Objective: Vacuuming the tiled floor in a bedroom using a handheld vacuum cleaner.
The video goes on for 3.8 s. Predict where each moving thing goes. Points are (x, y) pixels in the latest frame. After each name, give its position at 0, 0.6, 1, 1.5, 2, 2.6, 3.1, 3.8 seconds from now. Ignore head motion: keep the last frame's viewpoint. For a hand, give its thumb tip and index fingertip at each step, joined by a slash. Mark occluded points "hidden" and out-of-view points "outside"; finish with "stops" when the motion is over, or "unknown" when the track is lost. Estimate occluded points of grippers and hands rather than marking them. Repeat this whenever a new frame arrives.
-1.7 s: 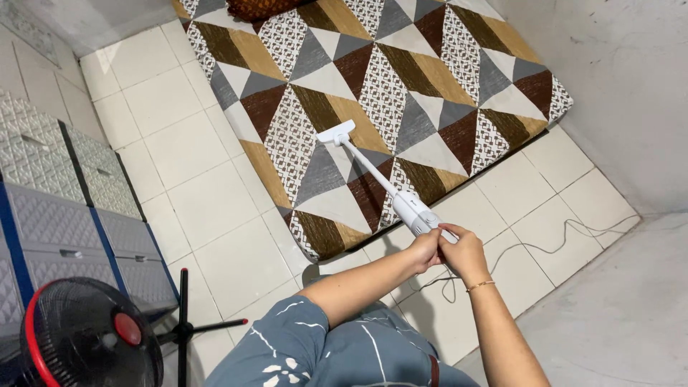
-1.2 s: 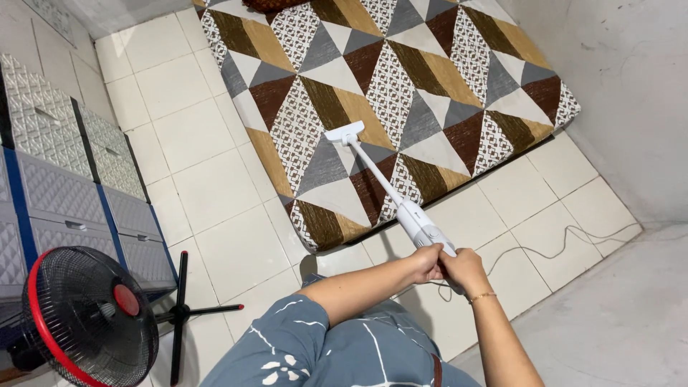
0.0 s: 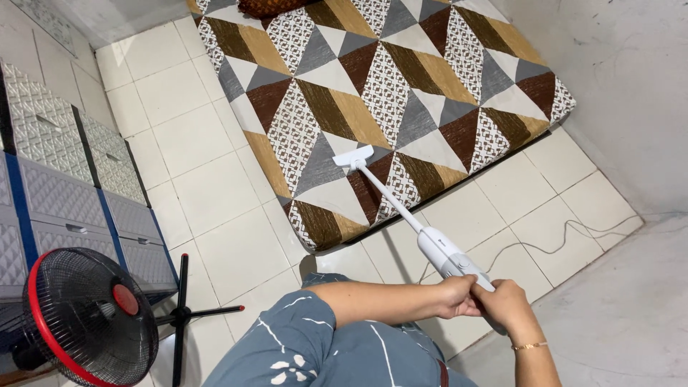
white corded stick vacuum cleaner: (430, 239) (435, 259) (445, 285) (469, 314) (467, 263) (302, 125) (295, 134) (313, 163)
left hand: (476, 276)/(483, 292) (483, 305)/(494, 324) (503, 343)/(512, 370) outside (542, 338)/(553, 374) (331, 154)/(343, 164) (319, 159)/(333, 170) (338, 191)/(351, 201)
right hand: (473, 283)/(486, 299) (478, 311)/(496, 328) (496, 349)/(508, 371) outside (546, 350)/(574, 346) (320, 153)/(330, 159) (305, 157)/(317, 165) (328, 193)/(341, 201)

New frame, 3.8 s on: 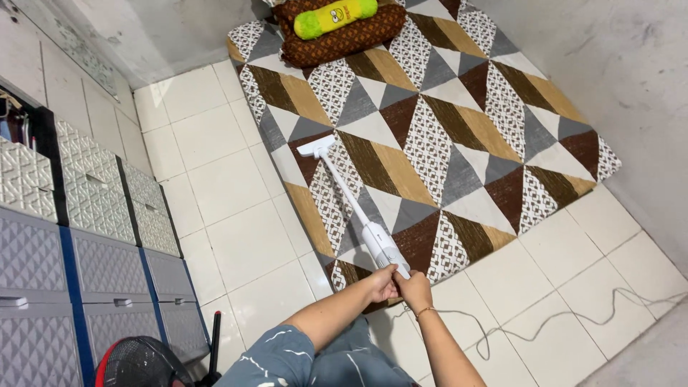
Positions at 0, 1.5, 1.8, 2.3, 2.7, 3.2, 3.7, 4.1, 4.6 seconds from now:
white corded stick vacuum cleaner: (372, 232) (392, 301) (394, 311) (401, 328) (405, 347) (420, 370) outside outside outside
left hand: (398, 262)/(410, 273) (422, 335)/(432, 353) (423, 347)/(432, 365) (429, 366)/(439, 384) (438, 386)/outside outside outside outside outside
right hand: (394, 271)/(405, 277) (418, 354)/(426, 362) (419, 368)/(428, 375) outside outside outside outside outside outside

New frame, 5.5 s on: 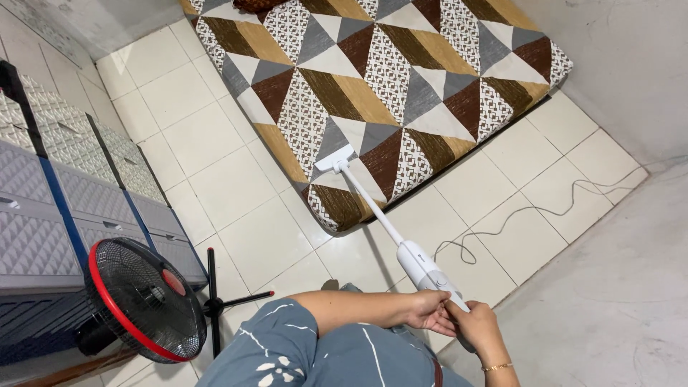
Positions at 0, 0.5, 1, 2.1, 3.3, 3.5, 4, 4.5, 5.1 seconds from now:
white corded stick vacuum cleaner: (409, 253) (422, 266) (432, 280) (459, 290) (307, 176) (312, 186) (332, 216) (345, 234) (364, 257)
left hand: (449, 292)/(459, 316) (467, 309)/(478, 336) (485, 331)/(497, 362) (537, 378)/outside (331, 203)/(347, 210) (337, 214)/(353, 223) (359, 244)/(375, 254) (373, 264)/(389, 275) (398, 289)/(418, 306)
right hand: (449, 302)/(457, 319) (471, 318)/(478, 334) (488, 342)/(498, 360) (546, 369)/(559, 360) (321, 206)/(335, 216) (328, 218)/(343, 224) (350, 253)/(364, 260) (363, 274)/(381, 283) (390, 304)/(409, 315)

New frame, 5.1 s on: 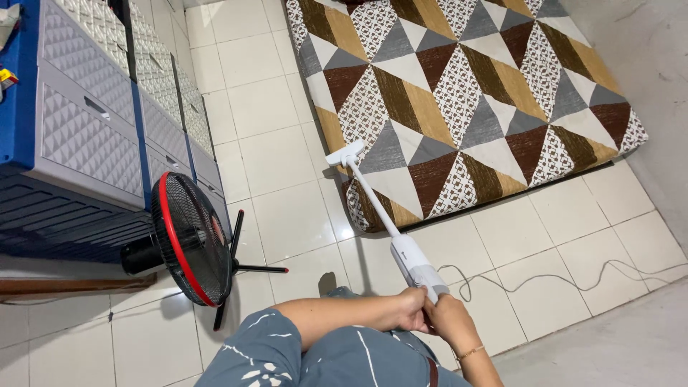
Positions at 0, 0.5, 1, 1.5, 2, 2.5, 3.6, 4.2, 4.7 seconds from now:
white corded stick vacuum cleaner: (403, 246) (408, 276) (413, 306) (413, 272) (319, 159) (274, 66) outside outside outside
left hand: (425, 287)/(439, 309) (440, 319)/(452, 355) (470, 362)/outside (470, 329)/(476, 357) (350, 195)/(362, 202) (297, 90)/(308, 98) (310, 8)/(314, 19) outside/(299, 5) outside
right hand: (423, 294)/(436, 311) (434, 335)/(451, 356) (446, 385)/outside (470, 348)/(478, 343) (348, 201)/(350, 206) (297, 95)/(302, 101) outside/(306, 4) (300, 14)/(306, 22) (299, 10)/(308, 19)

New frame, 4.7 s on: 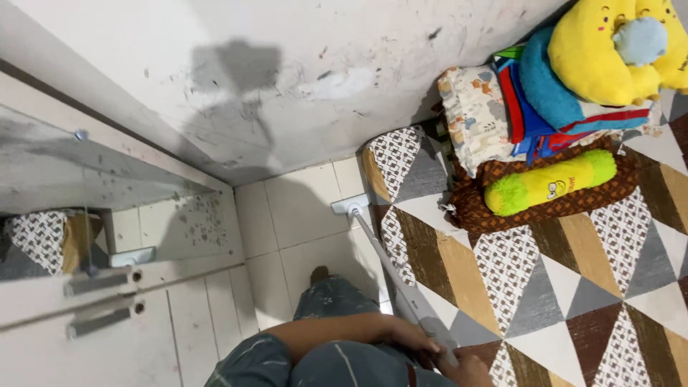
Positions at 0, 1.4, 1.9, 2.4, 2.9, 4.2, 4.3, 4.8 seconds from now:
white corded stick vacuum cleaner: (409, 299) (364, 213) (370, 219) (396, 274) (403, 301) (367, 254) (372, 265) (390, 312)
left hand: (439, 346)/(442, 359) (395, 254)/(400, 266) (402, 261)/(404, 274) (427, 328)/(432, 343) (429, 355)/(424, 366) (400, 292)/(408, 302) (406, 304)/(416, 314) (434, 364)/(441, 374)
right hand: (440, 353)/(450, 352) (380, 249)/(391, 238) (388, 253)/(397, 243) (422, 324)/(431, 312) (430, 361)/(441, 343) (390, 294)/(393, 279) (397, 306)/(400, 291) (425, 364)/(424, 346)

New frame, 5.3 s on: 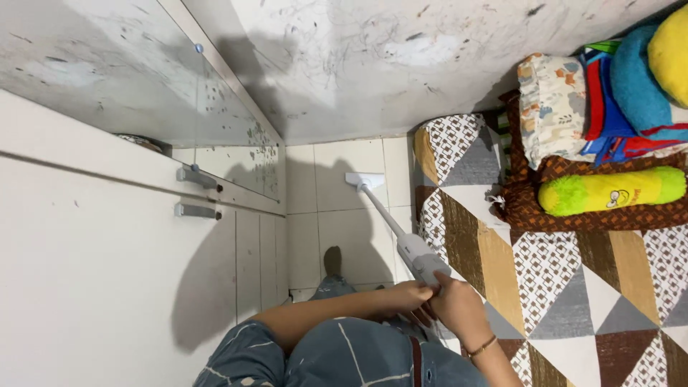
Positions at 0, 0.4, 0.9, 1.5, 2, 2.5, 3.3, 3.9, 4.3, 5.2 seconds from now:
white corded stick vacuum cleaner: (410, 245) (386, 215) (377, 222) (375, 227) (394, 251) (408, 261) (354, 201) (366, 231) (381, 277) (358, 256)
left hand: (436, 289)/(437, 308) (397, 252)/(412, 240) (393, 268)/(402, 265) (394, 266)/(406, 256) (409, 297)/(429, 287) (429, 304)/(442, 294) (359, 230)/(372, 228) (381, 274)/(393, 265) (402, 329)/(411, 321) (378, 296)/(388, 290)
right hand: (435, 293)/(435, 275) (404, 251)/(415, 249) (400, 263)/(399, 279) (396, 260)/(393, 267) (417, 291)/(412, 295) (433, 299)/(431, 300) (366, 233)/(363, 237) (381, 270)/(384, 278) (401, 325)/(405, 321) (382, 300)/(385, 301)

